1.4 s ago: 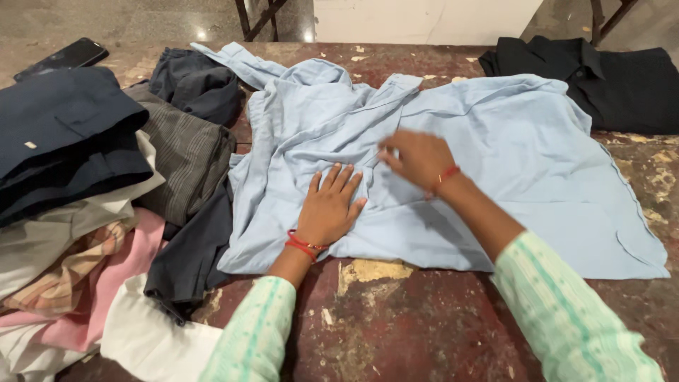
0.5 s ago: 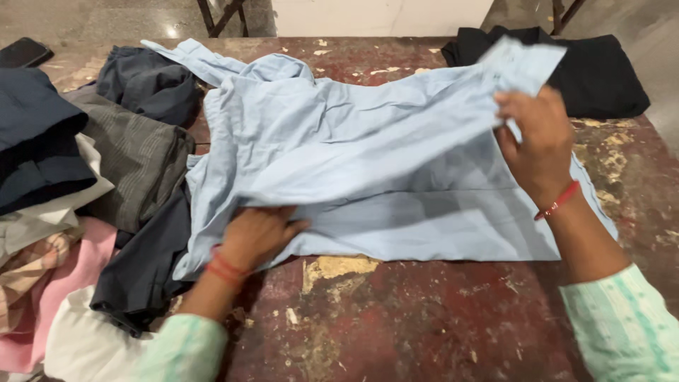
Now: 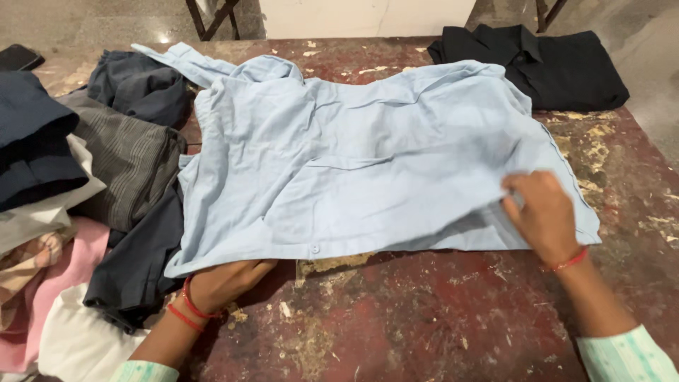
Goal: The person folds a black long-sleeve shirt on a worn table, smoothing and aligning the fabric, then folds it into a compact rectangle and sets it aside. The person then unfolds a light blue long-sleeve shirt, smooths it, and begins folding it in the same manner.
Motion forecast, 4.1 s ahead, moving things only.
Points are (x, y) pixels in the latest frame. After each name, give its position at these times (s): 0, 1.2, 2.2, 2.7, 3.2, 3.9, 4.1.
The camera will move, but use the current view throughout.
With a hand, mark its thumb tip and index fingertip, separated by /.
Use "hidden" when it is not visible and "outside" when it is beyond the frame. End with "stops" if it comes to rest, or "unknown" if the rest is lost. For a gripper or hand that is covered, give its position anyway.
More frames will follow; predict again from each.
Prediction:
light blue long-sleeve shirt: (366, 164) (378, 163) (384, 202) (397, 219) (398, 206) (411, 208) (410, 190)
left hand: (261, 262)/(279, 249) (278, 251)/(288, 237) (250, 330)/(266, 317) (304, 182)/(305, 169) (399, 112)/(405, 89) (301, 111)/(298, 98) (281, 91)/(279, 80)
right hand: (506, 200)/(507, 187) (515, 239)/(509, 221) (568, 293)/(558, 273) (494, 187)/(491, 165) (403, 119)/(403, 110) (570, 97)/(578, 94) (572, 59)/(559, 70)

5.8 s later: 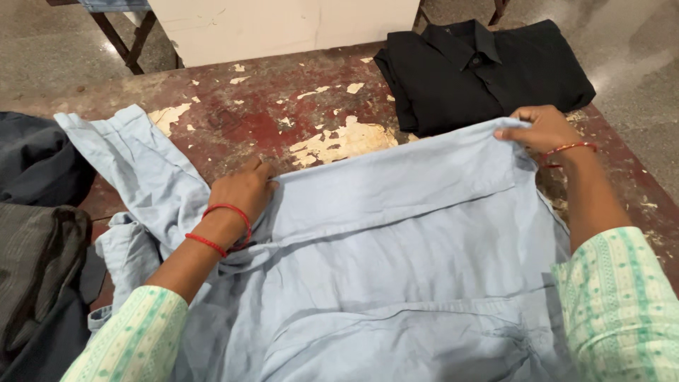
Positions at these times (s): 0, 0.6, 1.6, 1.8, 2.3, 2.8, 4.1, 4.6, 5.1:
light blue long-sleeve shirt: (366, 271) (358, 272) (354, 272) (358, 273) (346, 280) (310, 291) (351, 286) (332, 299) (329, 289)
left hand: (275, 187)/(269, 178) (338, 250)/(335, 209) (143, 238)/(132, 224) (140, 241)/(131, 228) (153, 215)/(148, 199) (155, 251)/(163, 224) (129, 225)/(100, 211) (88, 230)/(68, 229) (225, 233)/(205, 199)
right hand: (498, 138)/(508, 139) (476, 178)/(491, 149) (169, 186)/(176, 175) (164, 132)/(168, 138) (161, 220)/(167, 185) (244, 152)/(272, 123) (332, 154)/(339, 132) (251, 210)/(242, 200) (305, 193)/(300, 184)

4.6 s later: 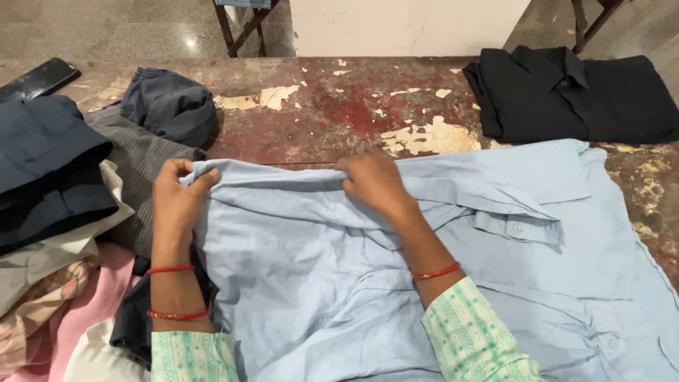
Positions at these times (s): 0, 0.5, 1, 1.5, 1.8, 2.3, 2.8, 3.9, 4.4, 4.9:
light blue long-sleeve shirt: (408, 271) (406, 262) (417, 262) (404, 267) (421, 265) (406, 262) (413, 264) (424, 278) (439, 277) (419, 285)
left hand: (215, 172)/(198, 168) (323, 195)/(312, 163) (333, 204)/(321, 170) (330, 204)/(321, 171) (327, 207)/(314, 164) (361, 226)/(362, 188) (387, 264)/(381, 250) (195, 247)/(201, 235) (281, 243)/(261, 221) (146, 250)/(116, 231)
right hand: (345, 180)/(338, 170) (390, 175)/(386, 167) (379, 209)/(388, 188) (554, 158)/(556, 149) (645, 161)/(644, 134) (542, 171)/(569, 163) (553, 170)/(568, 169) (370, 299)/(361, 251) stops

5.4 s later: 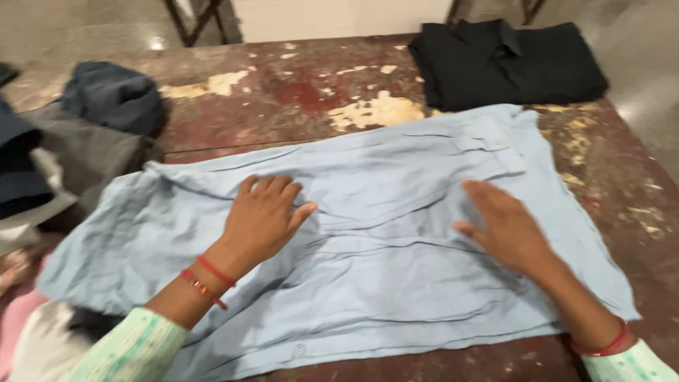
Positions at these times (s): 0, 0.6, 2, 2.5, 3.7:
light blue long-sleeve shirt: (355, 239) (340, 228) (299, 226) (304, 242) (314, 232)
left hand: (311, 209)/(297, 191) (548, 172)/(526, 144) (366, 146)/(374, 143) (399, 187)/(403, 161) (351, 224)/(348, 207)
right hand: (457, 227)/(468, 183) (535, 256)/(564, 225) (402, 337)/(387, 289) (410, 254)/(414, 216) (455, 194)/(468, 183)

